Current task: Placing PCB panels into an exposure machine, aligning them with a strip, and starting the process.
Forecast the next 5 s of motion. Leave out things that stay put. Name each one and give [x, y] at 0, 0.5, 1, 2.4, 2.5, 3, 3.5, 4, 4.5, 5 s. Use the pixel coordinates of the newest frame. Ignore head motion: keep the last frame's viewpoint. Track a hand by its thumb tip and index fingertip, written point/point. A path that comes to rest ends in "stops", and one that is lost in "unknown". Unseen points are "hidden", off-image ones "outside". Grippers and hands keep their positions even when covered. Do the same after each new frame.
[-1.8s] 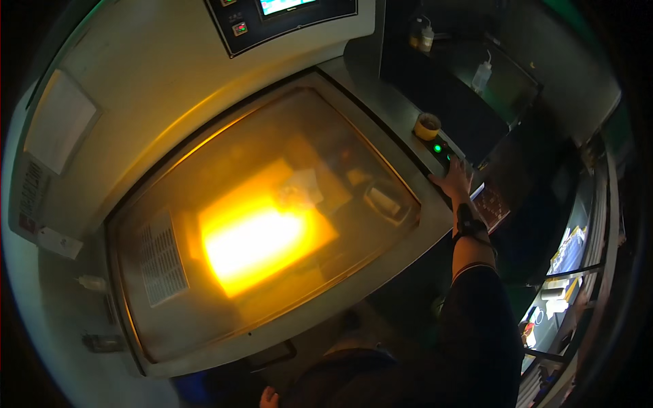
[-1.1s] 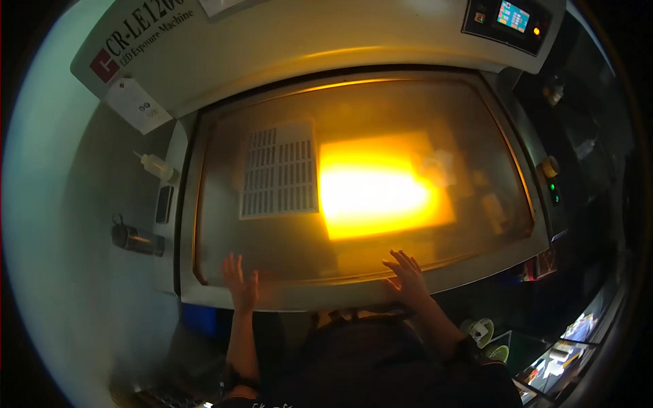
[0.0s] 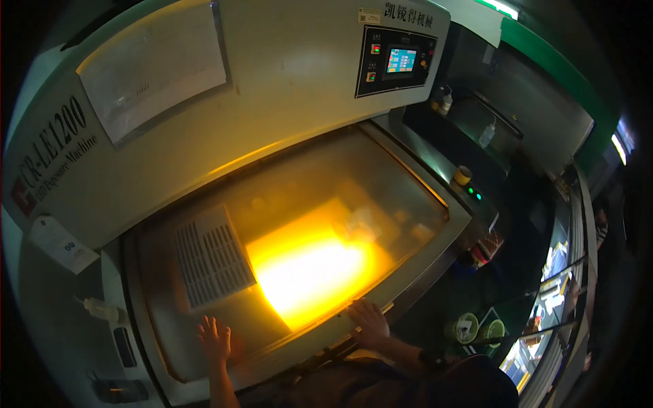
grey PCB panel: hidden hidden hidden hidden hidden [257, 329] [277, 331] outside outside hidden
exposure frame with lid and black handle: hidden [275, 240] [266, 238] [252, 315] [255, 306] [281, 255] [276, 245] stops
left hand: [226, 331]/[212, 319] [330, 389]/[323, 383] [329, 406]/[320, 402] unknown
right hand: [351, 330]/[349, 310] [300, 264]/[295, 247] [303, 288]/[294, 269] [277, 334]/[280, 324] [281, 321]/[284, 314] [289, 301]/[293, 296] [322, 348]/[329, 346] outside outside outside

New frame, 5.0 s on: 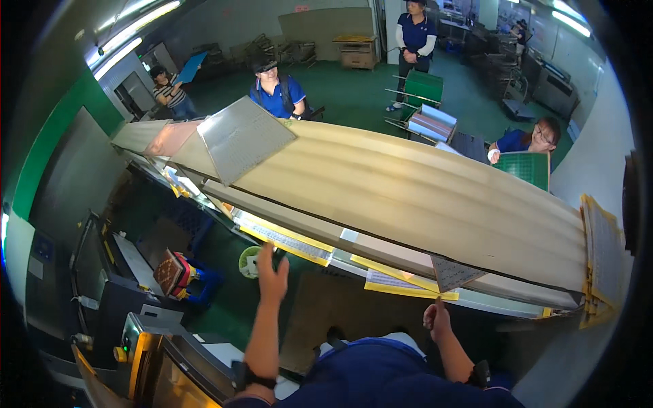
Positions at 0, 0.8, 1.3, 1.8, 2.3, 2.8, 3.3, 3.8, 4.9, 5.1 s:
green PCB panel: [522, 169] [514, 225] [453, 231] [319, 268] outside outside outside outside stops
long silver-grey PCB panel: [243, 138] [244, 163] [388, 223] [417, 243] [267, 405] outside outside outside stops
exposure frame with lid and black handle: [94, 382] [94, 382] [94, 382] [94, 382] [94, 382] [94, 382] [94, 382] hidden outside outside
left hand: [285, 262]/[272, 246] [229, 219]/[229, 206] [341, 306]/[346, 286] [324, 331]/[318, 319] outside outside outside outside outside unknown
right hand: [441, 296]/[429, 315] [500, 281]/[493, 279] [453, 283]/[442, 278] [454, 319]/[445, 312] [313, 385]/[307, 381] outside outside unknown

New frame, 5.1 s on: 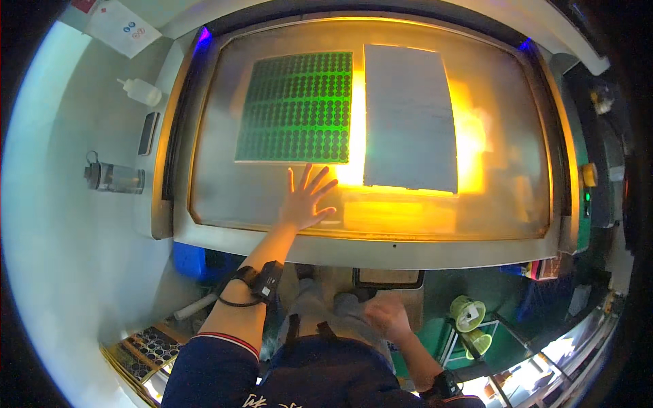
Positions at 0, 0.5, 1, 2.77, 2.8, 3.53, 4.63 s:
yellow squeegee strip: [398, 216] [398, 216] [438, 315] [274, 103] [281, 92] [319, 192] [416, 52]
right hand: [366, 318]/[367, 310] [422, 252]/[423, 250] [424, 347]/[425, 340] [338, 168]/[326, 145] [342, 153]/[329, 131] [374, 243]/[361, 217] [457, 75]/[445, 58]

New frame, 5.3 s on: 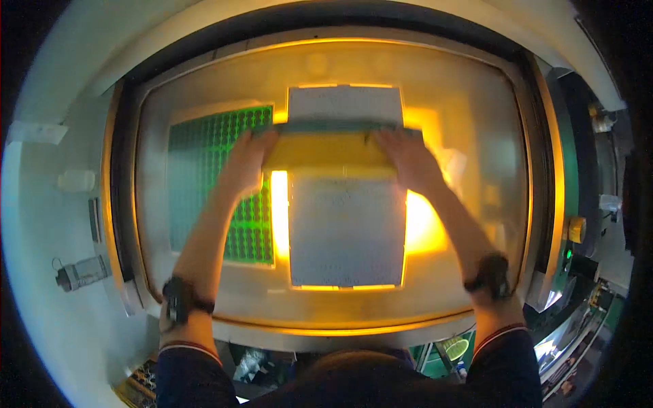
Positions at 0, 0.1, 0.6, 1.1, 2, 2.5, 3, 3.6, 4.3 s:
yellow squeegee strip: [332, 149] [329, 84] [339, 230] [341, 295] [234, 293] [231, 110] [302, 305] [361, 285] [339, 309]
exposure frame with lid and black handle: hidden hidden hidden hidden hidden hidden hidden [315, 135] [288, 108]
left hand: [258, 169]/[273, 136] [264, 104]/[279, 77] [262, 250]/[279, 221] [271, 328]/[283, 300] [176, 294]/[187, 273] [210, 163]/[209, 135] [251, 302]/[268, 280] [281, 359]/[263, 342] [242, 346]/[241, 337]
right hand: [393, 167]/[380, 139] [391, 105]/[375, 76] [389, 235]/[381, 217] [545, 261]/[567, 256] [374, 368]/[395, 354] [362, 356]/[386, 342] [352, 315]/[340, 293] [399, 292]/[389, 281] [311, 262]/[313, 244]

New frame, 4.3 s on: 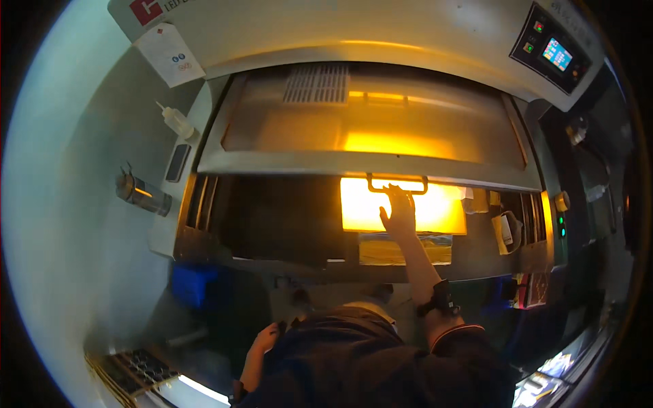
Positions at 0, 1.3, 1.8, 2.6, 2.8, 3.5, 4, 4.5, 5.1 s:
striped PCB panel: [317, 85] hidden [307, 164] outside outside outside hidden hidden hidden
grey PCB panel: hidden hidden hidden hidden hidden outside outside outside [329, 212]
exposure frame with lid and black handle: [369, 122] [362, 133] [339, 59] [360, 50] stops
left hand: [276, 333]/[276, 325] [273, 189]/[251, 179] [272, 195]/[273, 188] [313, 333]/[321, 326] [312, 352]/[317, 346] [320, 397]/[326, 397] outside outside/[414, 396] [289, 205]/[294, 195]
right hand: [382, 211]/[387, 191] [454, 227]/[470, 225] [450, 146]/[484, 132] outside outside outside outside outside [333, 392]/[351, 382]

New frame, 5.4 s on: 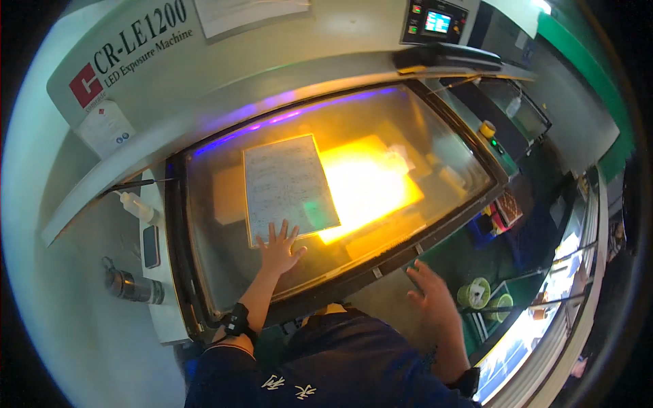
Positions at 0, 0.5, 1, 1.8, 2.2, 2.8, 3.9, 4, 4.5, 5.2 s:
grey PCB panel: [289, 190] [266, 188] stops
yellow squeegee strip: hidden hidden hidden hidden hidden hidden [496, 301] [502, 283] [368, 256] [252, 163]
exposure frame with lid and black handle: [276, 87] [283, 107] [343, 179] [359, 178] [362, 186] stops
left hand: [302, 247]/[294, 227] [285, 243]/[275, 226] [358, 286]/[358, 269] unknown
right hand: [411, 297]/[413, 269] [443, 83]/[453, 53] [424, 254]/[431, 247] [392, 295]/[397, 288] [417, 294]/[422, 279] [415, 260]/[415, 252] [490, 338]/[490, 337] [499, 326]/[501, 321] [414, 243]/[401, 236] [292, 156]/[276, 149]

